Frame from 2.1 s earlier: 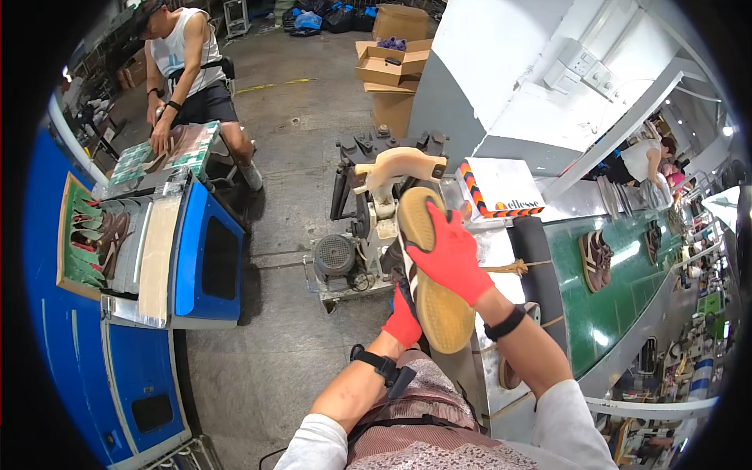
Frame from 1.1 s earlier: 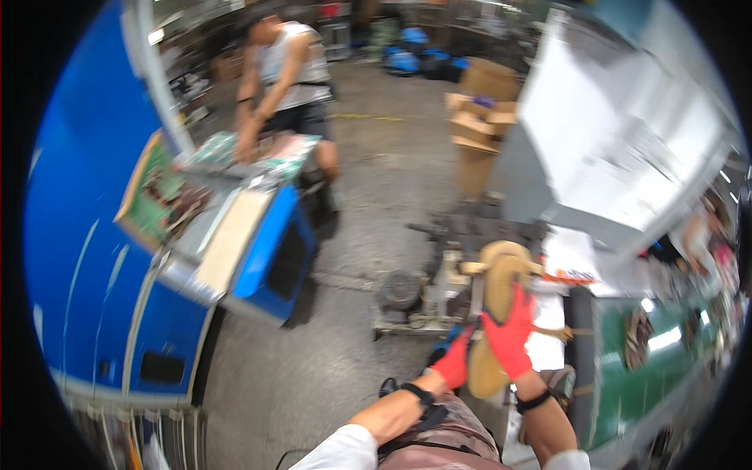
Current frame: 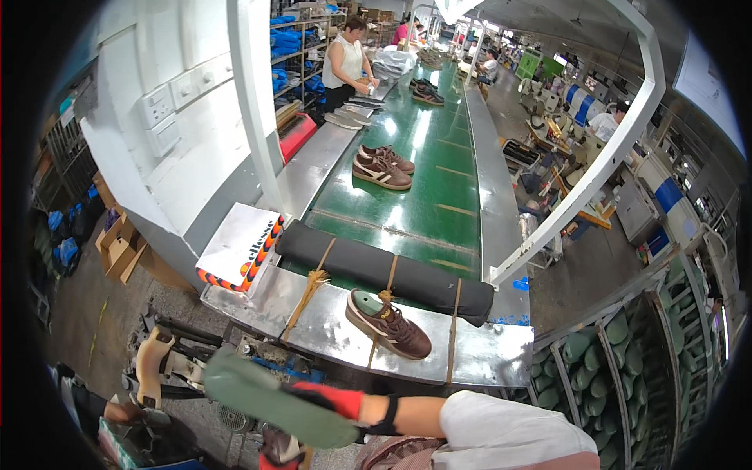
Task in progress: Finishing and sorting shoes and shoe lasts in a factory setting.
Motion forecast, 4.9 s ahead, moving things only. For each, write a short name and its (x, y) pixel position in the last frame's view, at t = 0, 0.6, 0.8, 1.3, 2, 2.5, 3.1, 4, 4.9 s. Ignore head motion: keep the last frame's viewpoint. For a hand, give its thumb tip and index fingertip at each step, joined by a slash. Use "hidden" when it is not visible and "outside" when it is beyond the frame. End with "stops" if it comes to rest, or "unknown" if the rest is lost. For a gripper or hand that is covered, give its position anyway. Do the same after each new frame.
brown sneaker with gum sole: (280, 446) (311, 305) (305, 317) (305, 317) (305, 317) (305, 317) (305, 317) (305, 317) (346, 281)
brown sneaker with gum sole: (390, 325) (390, 325) (376, 314) (271, 388) (239, 411) (231, 417) (263, 441) (332, 376) (362, 242)
green plastic shoe last: (276, 399) (450, 324) (443, 336) stops
green plastic shoe last: (369, 303) (369, 303) (366, 302) hidden hidden hidden hidden (402, 284) (447, 320)
left hand: (300, 453)/(280, 442) (318, 350)/(288, 333) (332, 376)/(295, 368) (273, 406)/(280, 391) (236, 416)/(241, 391) (221, 428)/(222, 392) (266, 455)/(282, 432) (331, 391)/(301, 366) (332, 232)/(331, 232)
right hand: (294, 387)/(279, 381) (438, 331)/(454, 305) (378, 333)/(388, 300) (278, 390)/(263, 340) (227, 430)/(198, 377) (228, 435)/(201, 382) (274, 460)/(255, 411) (413, 330)/(425, 280) (442, 342)/(459, 331)

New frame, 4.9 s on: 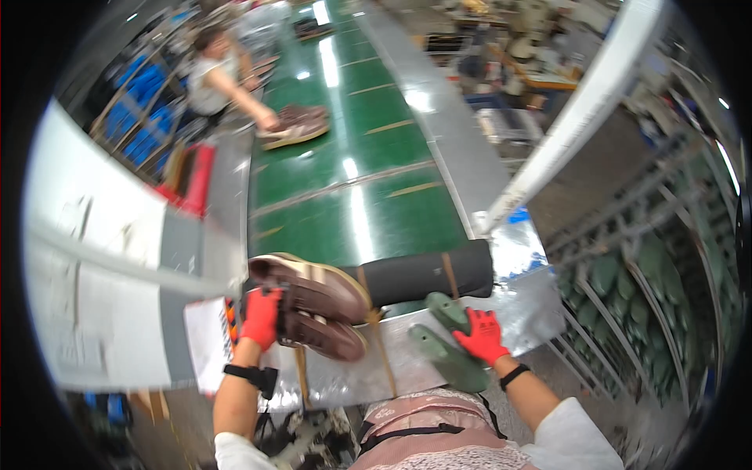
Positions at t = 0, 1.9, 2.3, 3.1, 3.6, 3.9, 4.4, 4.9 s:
green plastic shoe last: (448, 358) (637, 438) (661, 424) (670, 427) (648, 440) (655, 469) hidden hidden
green plastic shoe last: (450, 315) (630, 448) (662, 421) (672, 393) hidden hidden hidden hidden
left hand: (276, 295)/(276, 292) (616, 422)/(614, 424) (636, 424)/(638, 412) (645, 435)/(644, 422) (637, 428)/(631, 429) (651, 445)/(639, 455) outside (643, 464)/(637, 468)
right hand: (456, 334)/(470, 310) (634, 452)/(629, 444) (668, 422)/(664, 414) (671, 392)/(678, 390) (643, 445)/(660, 433) outside/(647, 465) outside outside

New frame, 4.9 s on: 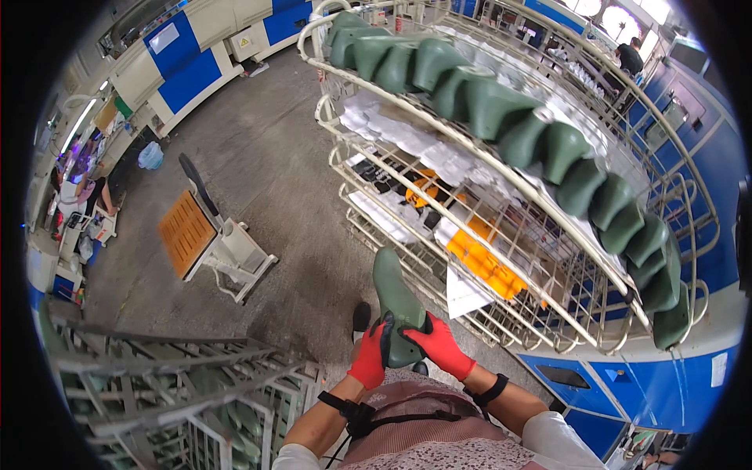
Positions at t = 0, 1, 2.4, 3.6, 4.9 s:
green plastic shoe last: (399, 305) (368, 128) hidden hidden hidden
left hand: (383, 321)/(394, 323) (299, 217)/(314, 217) outside outside unknown
right hand: (405, 331)/(410, 315) (375, 110)/(378, 113) outside outside unknown

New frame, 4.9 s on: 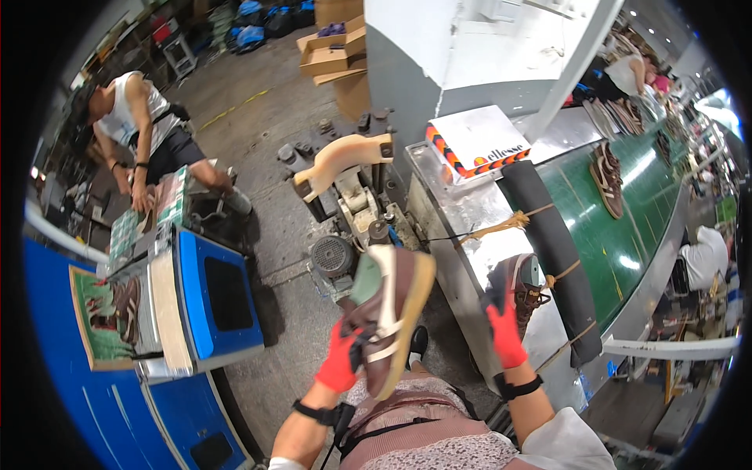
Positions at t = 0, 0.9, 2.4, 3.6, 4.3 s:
brown sneaker with gum sole: (388, 320) (414, 269) (372, 373) (490, 230) (490, 230)
brown sneaker with gum sole: (521, 294) (527, 300) (527, 300) (532, 301) (400, 256)
green plastic shoe last: (367, 278) hidden (362, 270) (559, 325) (560, 330)
left hand: (361, 331)/(361, 320) (384, 267)/(411, 258) (325, 396)/(324, 363) (518, 302)/(510, 289) (386, 253)/(413, 238)
right hand: (481, 309)/(509, 275) (381, 261)/(391, 205) (383, 261)/(364, 251) (564, 307)/(576, 293) (363, 249)/(378, 190)

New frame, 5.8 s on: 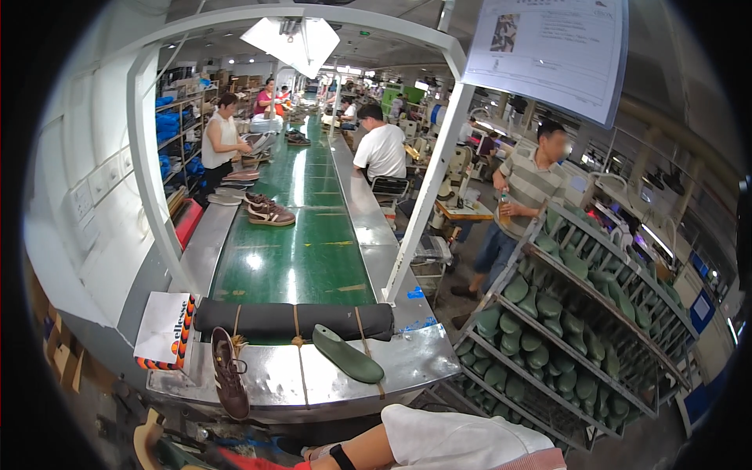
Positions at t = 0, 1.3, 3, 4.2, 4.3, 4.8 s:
brown sneaker with gum sole: (229, 374) (217, 366) (265, 275) stops
brown sneaker with gum sole: hidden (256, 374) (264, 255) stops
green plastic shoe last: (348, 355) (348, 355) hidden (493, 452) (497, 458) (409, 394)
green plastic shoe last: (182, 458) (356, 319) (342, 347) outside outside (407, 426)
left hand: (247, 445)/(241, 431) (246, 367)/(226, 354) (280, 360)/(285, 368) (480, 452)/(481, 449) (487, 458)/(486, 456) (410, 388)/(410, 395)
right hand: outside/(217, 465) (368, 354)/(361, 333) (322, 362)/(341, 350) outside/(500, 469) outside (414, 417)/(415, 413)

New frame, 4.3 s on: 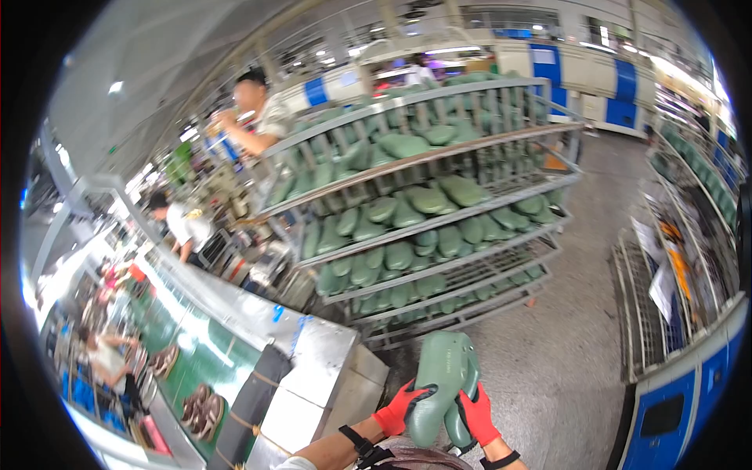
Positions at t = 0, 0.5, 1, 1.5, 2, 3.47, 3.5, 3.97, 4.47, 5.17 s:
green plastic shoe last: (437, 383) (322, 404) (266, 395) (278, 407) (271, 405) (657, 254) (662, 249) (680, 197) (661, 182) hidden
green plastic shoe last: (463, 405) (359, 426) (283, 419) (296, 431) (292, 431) (628, 240) (633, 234) (663, 183) (657, 170) hidden
left hand: (429, 391)/(432, 385) (314, 399)/(328, 398) (266, 404)/(257, 400) (306, 433)/(313, 427) (305, 438)/(311, 437) (621, 243)/(621, 240) (627, 237)/(627, 234) (661, 185)/(659, 179) (659, 170)/(660, 166) (664, 240)/(668, 243)
right hand: (457, 393)/(465, 380) (353, 408)/(355, 401) (285, 435)/(284, 421) (290, 404)/(288, 388) (295, 420)/(290, 396) (656, 269)/(652, 271) (661, 264)/(657, 265) (681, 204)/(676, 206) (667, 191)/(665, 191) (674, 269)/(678, 283)

